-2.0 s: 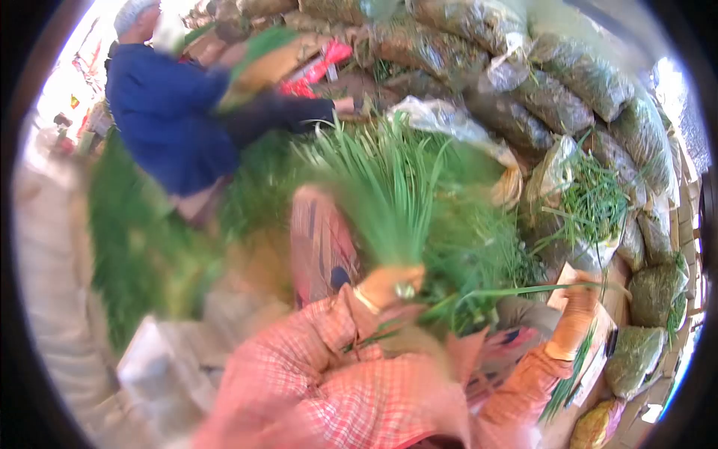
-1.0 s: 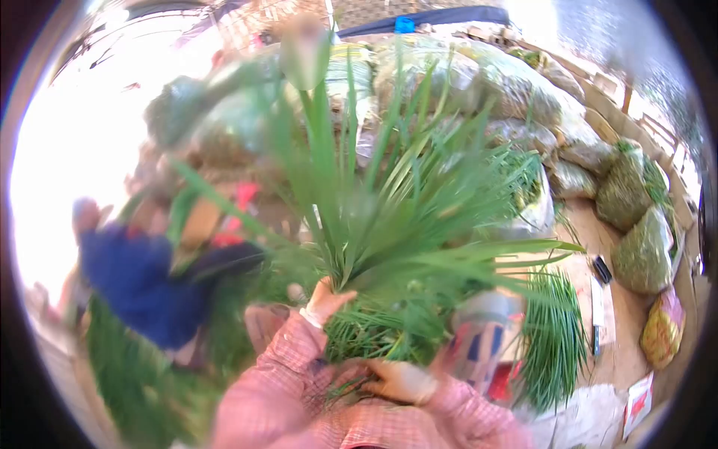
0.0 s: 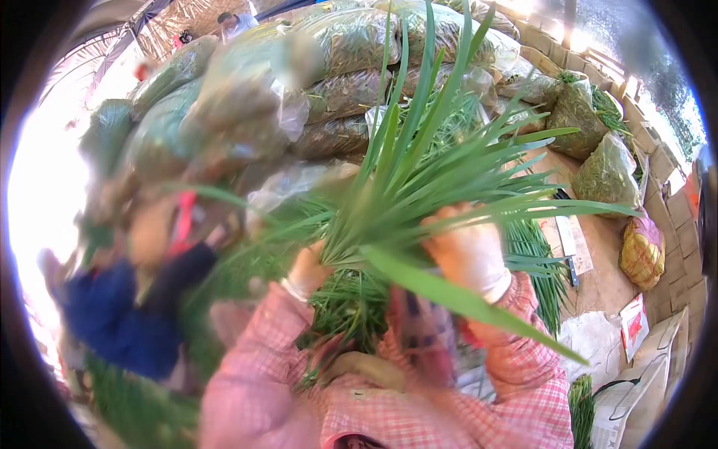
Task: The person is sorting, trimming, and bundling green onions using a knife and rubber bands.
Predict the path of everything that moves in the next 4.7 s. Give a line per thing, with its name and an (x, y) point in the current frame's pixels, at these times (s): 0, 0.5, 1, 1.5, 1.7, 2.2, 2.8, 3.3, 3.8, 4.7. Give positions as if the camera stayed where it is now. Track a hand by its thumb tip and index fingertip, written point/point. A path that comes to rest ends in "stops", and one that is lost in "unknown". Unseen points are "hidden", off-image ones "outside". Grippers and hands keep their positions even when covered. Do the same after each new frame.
bunch of green onions: (409, 191) (307, 199) (519, 173) (522, 244) (512, 243) hidden hidden hidden hidden hidden
bunch of green onions: hidden hidden hidden hidden hidden hidden (282, 239) (289, 230) (290, 246) (259, 222)
left hand: (344, 264)/(344, 240) (229, 200)/(225, 197) (491, 127)/(499, 125) (498, 219)/(514, 195) (407, 242)/(408, 222) (280, 241)/(279, 243) (269, 239)/(272, 240) (274, 235)/(275, 232) (273, 243)/(273, 243) (248, 198)/(249, 199)
right hand: (428, 237)/(439, 235) (384, 345)/(364, 298) (488, 195)/(530, 87) (539, 235)/(552, 208) (525, 240)/(543, 219) (335, 208)/(329, 198) (285, 244)/(278, 239) (281, 184)/(280, 182) (297, 231)/(295, 229) (280, 187)/(279, 186)

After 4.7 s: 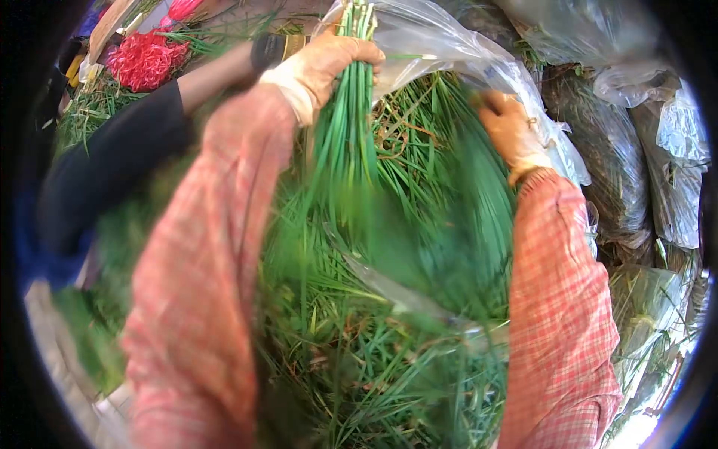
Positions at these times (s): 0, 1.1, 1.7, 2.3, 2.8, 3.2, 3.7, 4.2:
bunch of green onions: (346, 152) (579, 279) hidden hidden hidden hidden hidden hidden
open clear plastic bag of green onions: (454, 168) (454, 168) (502, 221) (538, 361) stops
left hand: (382, 50)/(381, 54) (584, 267)/(597, 222) (377, 317)/(368, 234) unknown
right hand: (480, 108)/(476, 98) (582, 287)/(617, 195) unknown

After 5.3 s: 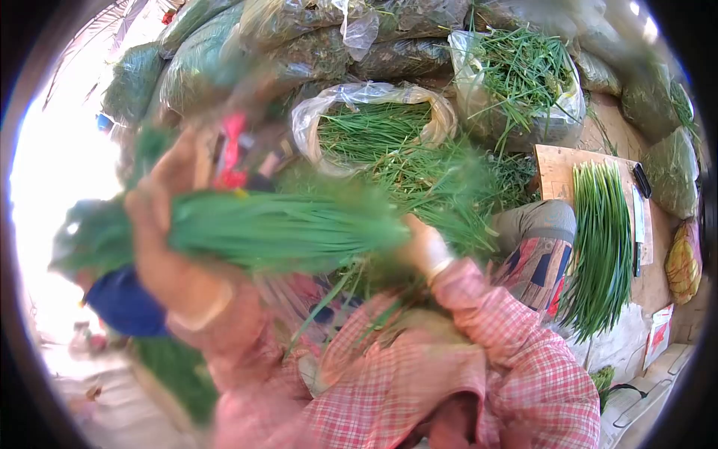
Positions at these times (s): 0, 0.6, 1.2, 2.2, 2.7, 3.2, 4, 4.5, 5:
bunch of green onions: (264, 230) (309, 231) (269, 319) (305, 302) (309, 297) (299, 304) (288, 306) (300, 309) (307, 301)
left hand: (126, 195)/(161, 220) (164, 123)/(198, 151) (182, 270)/(189, 261) (244, 350)/(245, 340) (237, 338)/(243, 327) (225, 340)/(232, 326) (219, 339)/(228, 336) (229, 340)/(239, 338) (239, 342)/(250, 340)
right hand: (394, 243)/(399, 223) (409, 203)/(410, 186) (413, 369)/(388, 378) (475, 219)/(473, 217) (423, 199)/(424, 199) (334, 290)/(336, 279) (313, 319)/(293, 307) (338, 303)/(336, 301) (406, 270)/(409, 245)

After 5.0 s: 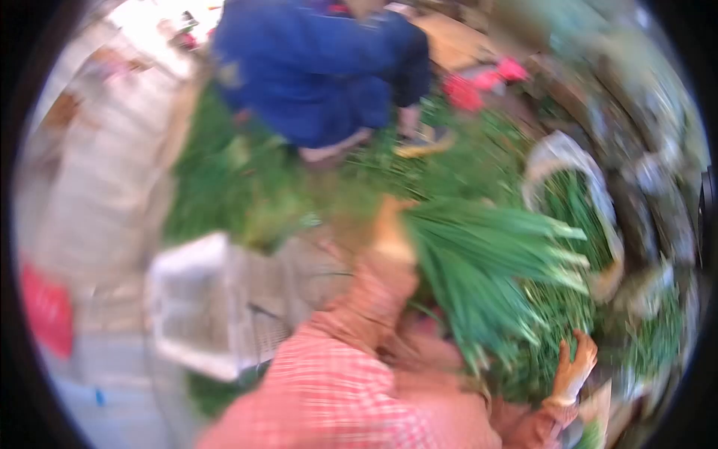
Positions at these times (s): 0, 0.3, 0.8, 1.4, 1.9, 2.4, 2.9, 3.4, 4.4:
bunch of green onions: (482, 258) (465, 243) (471, 243) (469, 259) (466, 262) (452, 252) (440, 238) (453, 256) (471, 283)
left hand: (388, 195)/(396, 205) (389, 187)/(409, 203) (403, 182)/(428, 196) (395, 209)/(413, 217) (364, 203)/(383, 211) (370, 212)/(387, 225) (370, 227)/(388, 223) unknown
right hand: (564, 344)/(576, 334) (506, 278)/(521, 269) (515, 289)/(525, 280) (538, 327)/(540, 330) (517, 314)/(521, 314) (541, 300)/(539, 300) (523, 313)/(525, 314) unknown

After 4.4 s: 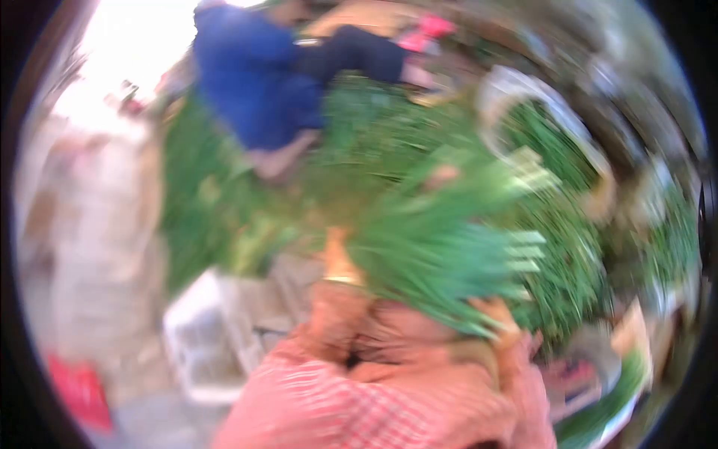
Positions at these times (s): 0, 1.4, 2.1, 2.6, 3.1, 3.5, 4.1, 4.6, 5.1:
bunch of green onions: (438, 247) (438, 38) (380, 263) (390, 259) (390, 261) (393, 259) (403, 267) (416, 271) (415, 262)
left hand: (325, 222)/(343, 223) outside (264, 247)/(278, 239) (286, 248)/(291, 261) (292, 242)/(298, 250) (295, 240)/(304, 245) (308, 236)/(316, 238) (315, 225)/(321, 231) (321, 221)/(326, 231)
right hand: (465, 302)/(463, 286) (584, 317)/(581, 312) (587, 303)/(603, 281) (449, 297)/(456, 287) (536, 282)/(548, 271) (462, 264)/(455, 263) (482, 287)/(487, 291) (520, 288)/(523, 281) (501, 245)/(508, 189)

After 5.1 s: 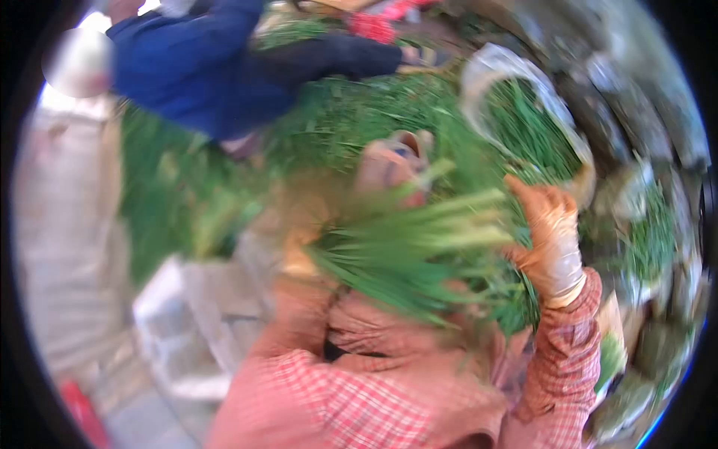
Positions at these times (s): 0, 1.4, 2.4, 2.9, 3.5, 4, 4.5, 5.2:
bunch of green onions: (398, 247) (395, 247) hidden hidden hidden (537, 131) (492, 273) (564, 306)
left hand: (293, 204)/(299, 216) (446, 125)/(455, 132) unknown
right hand: (504, 239)/(518, 183) (496, 236)/(497, 220) (467, 345)/(408, 321) (343, 246)/(347, 240) (369, 176)/(381, 179) (479, 224)/(472, 218) (468, 337)/(460, 311) (595, 255)/(608, 232)

